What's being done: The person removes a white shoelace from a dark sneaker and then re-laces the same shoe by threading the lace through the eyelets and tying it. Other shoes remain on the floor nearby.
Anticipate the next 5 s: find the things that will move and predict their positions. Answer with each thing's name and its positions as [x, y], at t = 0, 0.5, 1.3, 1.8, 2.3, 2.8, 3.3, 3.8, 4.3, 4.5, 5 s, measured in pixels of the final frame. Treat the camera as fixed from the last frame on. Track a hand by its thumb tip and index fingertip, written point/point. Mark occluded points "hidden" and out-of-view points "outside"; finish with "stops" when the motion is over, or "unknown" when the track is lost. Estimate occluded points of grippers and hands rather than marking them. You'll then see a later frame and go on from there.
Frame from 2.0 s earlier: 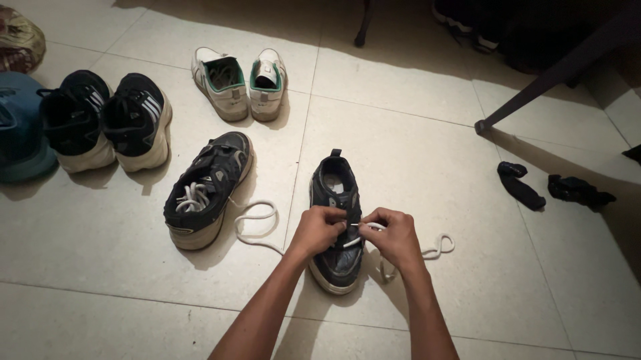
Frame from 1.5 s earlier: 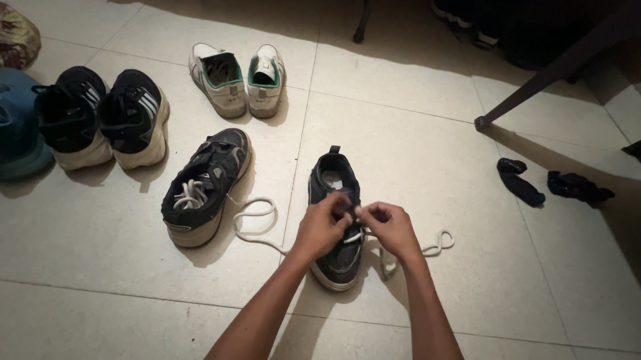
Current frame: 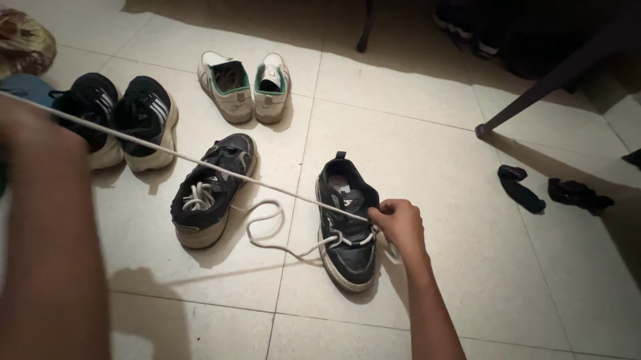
white shoelace: [335, 210] [331, 208] [339, 208] [341, 215] [368, 217] [341, 208] [340, 211] [361, 214] [360, 231] [357, 233] [355, 233]
left hand: [15, 105]/outside outside [279, 176]/[285, 179] [315, 145]/[319, 147] [225, 108]/[235, 118] [350, 208]/[352, 213] [321, 203]/[324, 202] [350, 170]/[357, 169] [384, 192]/[386, 180] [374, 202]/[368, 193] [347, 213]/[333, 197]
right hand: [370, 210]/[379, 212] [367, 209]/[375, 217] [370, 211]/[375, 213] [361, 188]/[361, 166] [466, 164]/[450, 172] [383, 174]/[386, 174] [369, 214]/[374, 211] [370, 201]/[373, 167] [425, 186]/[431, 167] [384, 204]/[379, 198] [364, 213]/[365, 212]

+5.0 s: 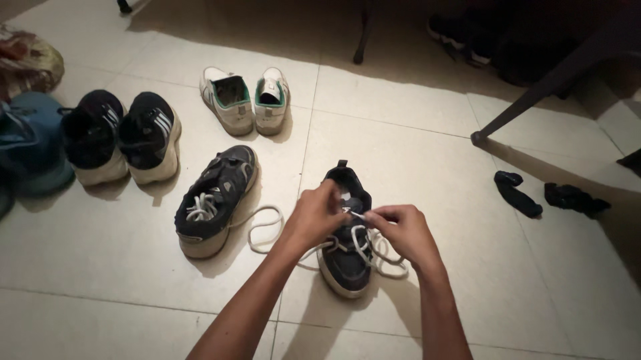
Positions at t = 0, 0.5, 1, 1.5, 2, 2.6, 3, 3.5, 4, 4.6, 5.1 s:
dark sneaker with white sole: [346, 233] [346, 226] [349, 225] [347, 226] [350, 226] [350, 223] [348, 222] [348, 221] [348, 218] [348, 214] [349, 221]
left hand: [349, 216]/[335, 200] [331, 219]/[326, 208] [330, 220]/[327, 211] [329, 220]/[325, 213] [329, 220]/[319, 207] [342, 223]/[338, 220] [343, 224]/[342, 222] [342, 223]/[338, 218] [340, 221]/[337, 217] stops
right hand: [366, 215]/[366, 215] [350, 218]/[352, 212] [370, 215]/[371, 212] [364, 218]/[362, 214] [364, 216]/[363, 214] [354, 217]/[357, 215] [355, 220]/[358, 217] [351, 220]/[355, 217] [348, 219]/[358, 213] [351, 217]/[352, 214] [349, 216]/[352, 213]

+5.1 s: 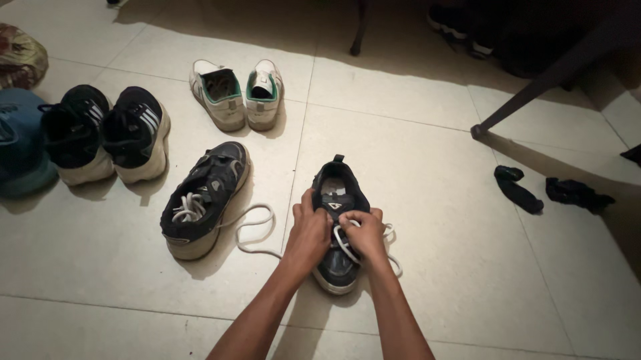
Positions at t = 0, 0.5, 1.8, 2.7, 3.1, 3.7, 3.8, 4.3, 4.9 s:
dark sneaker with white sole: [338, 228] [339, 225] [333, 230] [337, 231] [339, 225] [319, 218] [317, 218] [314, 223] [331, 231]
white shoelace: [339, 235] [339, 224] [323, 212] [317, 211] [322, 222] [268, 220] [268, 220] [307, 234] [319, 222]
left hand: [327, 222]/[323, 218] [271, 163]/[266, 156] [201, 159]/[206, 153] [218, 153]/[216, 157] [315, 204]/[312, 197] [326, 220]/[325, 217] [321, 216]/[320, 216] [315, 217]/[319, 216] [279, 132]/[293, 117]
right hand: [341, 219]/[344, 216] [354, 198]/[346, 211] [363, 213]/[364, 194] [373, 221]/[369, 212] [376, 212]/[370, 201] [348, 205]/[349, 204] [348, 200]/[349, 200] [346, 196]/[357, 207] [355, 182]/[359, 157]

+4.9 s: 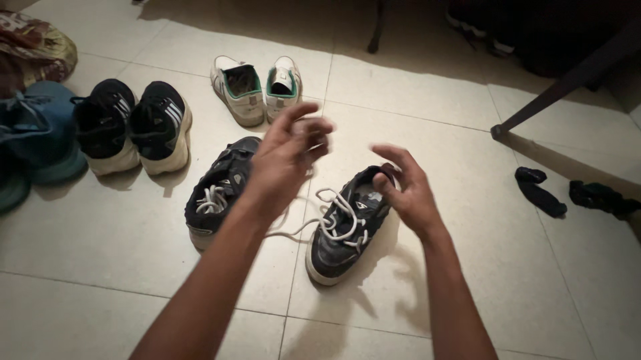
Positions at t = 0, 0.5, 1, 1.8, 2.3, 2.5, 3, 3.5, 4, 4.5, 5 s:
dark sneaker with white sole: [350, 226] [345, 228] [349, 226] [346, 229] [346, 227] [349, 226] [345, 224] [346, 220] [381, 222] [379, 220] [379, 226]
white shoelace: [340, 216] [353, 212] [346, 216] [338, 221] [334, 226] [339, 225] [347, 211] [331, 215] [330, 216] [353, 207] [338, 218]
left hand: [302, 126]/[316, 112] [321, 157]/[322, 140] [345, 217]/[341, 202] [329, 211]/[333, 205] [329, 211]/[333, 204] [329, 212]/[332, 205] [321, 204]/[314, 202] [251, 183]/[253, 179] [242, 148]/[240, 132] [308, 181]/[314, 178] [303, 168]/[298, 159]
right hand: [375, 178]/[379, 153] [558, 128]/[532, 126] unknown

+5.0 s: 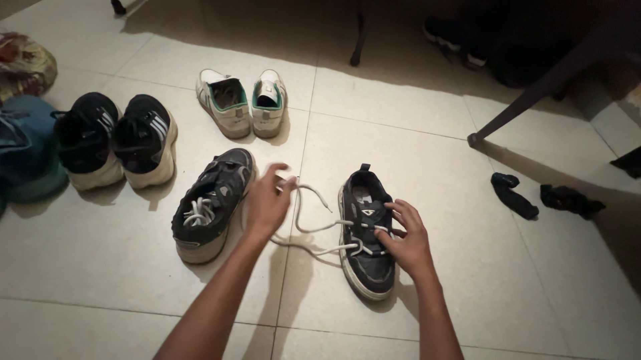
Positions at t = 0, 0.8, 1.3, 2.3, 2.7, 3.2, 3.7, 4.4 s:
white shoelace: [327, 227] [345, 195] [318, 261] [343, 223] [344, 227] [348, 235] [350, 236] [344, 233]
left hand: [292, 179]/[288, 171] [190, 132]/[208, 127] [170, 117]/[181, 118] [347, 224]/[342, 216] [341, 218]/[339, 212] [350, 222]/[349, 217] [349, 217]/[347, 218] [337, 208]/[349, 188]
right hand: [383, 229]/[388, 203] [391, 205]/[384, 207] [361, 225]/[355, 229] [364, 217]/[359, 209] [374, 213]/[372, 206] [362, 219]/[363, 207] [365, 218]/[363, 207] [361, 214]/[359, 207]

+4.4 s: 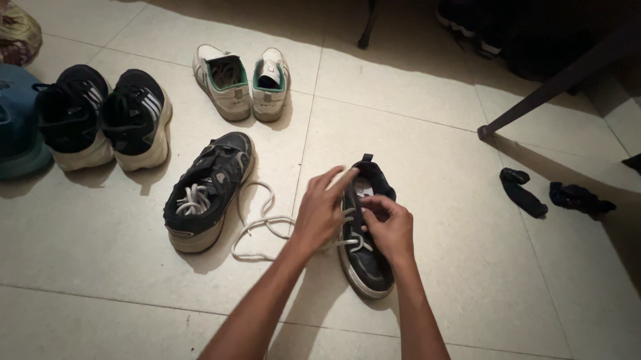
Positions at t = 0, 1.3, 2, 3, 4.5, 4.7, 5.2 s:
dark sneaker with white sole: [367, 229] [347, 236] [340, 232] [339, 229] [326, 226] stops
white shoelace: [347, 228] [327, 224] [346, 207] [341, 206] [320, 217] [324, 205] [314, 205]
left hand: [340, 202]/[354, 181] [319, 207]/[337, 198] [307, 210]/[323, 206] [302, 213]/[320, 211] [300, 221]/[291, 206] [314, 222]/[291, 206] [312, 218]/[286, 197]
right hand: [364, 209]/[362, 201] [341, 207]/[341, 201] [514, 168]/[508, 162] [396, 182]/[386, 179] [338, 193]/[343, 189] [372, 150]/[383, 143] [323, 213]/[322, 204]

